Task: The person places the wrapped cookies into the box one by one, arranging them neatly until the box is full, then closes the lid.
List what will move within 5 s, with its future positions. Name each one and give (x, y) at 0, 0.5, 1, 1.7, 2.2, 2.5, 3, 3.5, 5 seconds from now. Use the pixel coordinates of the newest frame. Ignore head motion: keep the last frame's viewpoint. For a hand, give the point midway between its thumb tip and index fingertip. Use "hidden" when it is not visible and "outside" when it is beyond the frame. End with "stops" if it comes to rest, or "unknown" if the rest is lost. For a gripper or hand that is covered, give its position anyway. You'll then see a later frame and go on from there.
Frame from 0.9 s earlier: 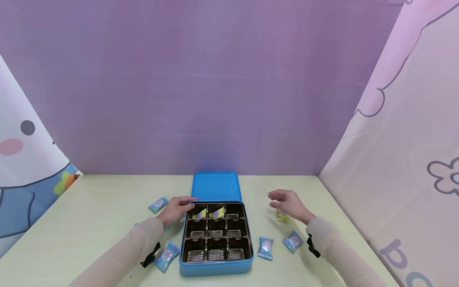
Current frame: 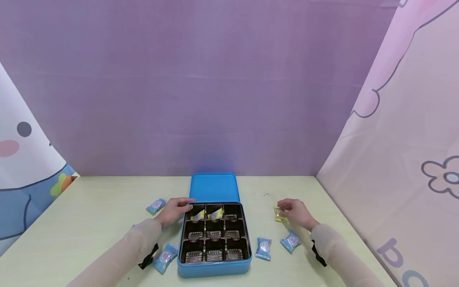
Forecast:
yellow wrapped cookie: (280, 214) (279, 214) (279, 213) (279, 212) (279, 212) (279, 212) (279, 212) (276, 208) (253, 205)
right hand: (277, 210) (277, 211) (277, 209) (277, 213) (277, 213) (277, 214) (277, 214) (274, 210) (250, 207)

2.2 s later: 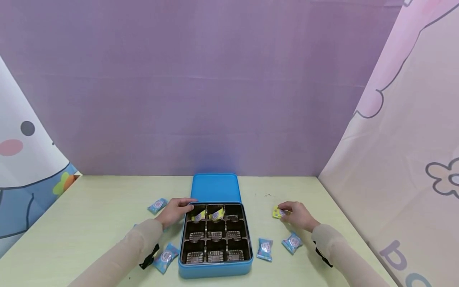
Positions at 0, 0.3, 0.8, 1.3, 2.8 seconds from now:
yellow wrapped cookie: (280, 213) (280, 213) (280, 213) (278, 208) (255, 205)
right hand: (278, 214) (278, 215) (278, 215) (275, 210) (251, 207)

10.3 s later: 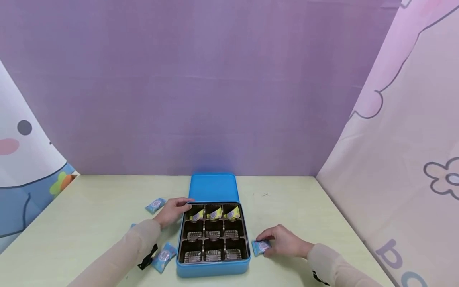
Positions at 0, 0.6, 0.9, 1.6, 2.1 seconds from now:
blue wrapped cookie: (261, 247) (261, 245) (261, 237) (259, 222) (251, 215)
right hand: (258, 250) (258, 248) (258, 239) (255, 224) (246, 217)

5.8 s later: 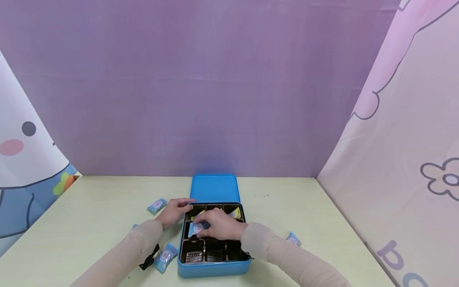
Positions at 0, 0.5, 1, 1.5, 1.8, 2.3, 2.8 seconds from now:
right hand: (192, 232) (192, 229) (193, 229) (196, 228) (203, 225) (223, 218) (242, 218)

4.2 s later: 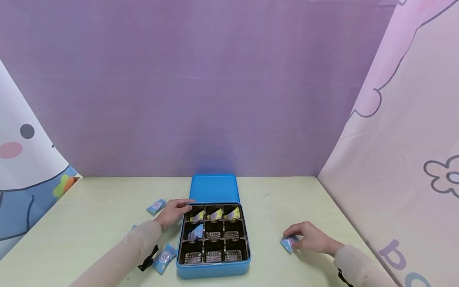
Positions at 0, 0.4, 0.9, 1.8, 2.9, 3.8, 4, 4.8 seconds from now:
blue wrapped cookie: (290, 243) (290, 242) (291, 242) (290, 241) (285, 236) (277, 225) (274, 223) (264, 218)
right hand: (285, 243) (286, 243) (286, 244) (286, 245) (280, 239) (273, 228) (270, 227) (259, 221)

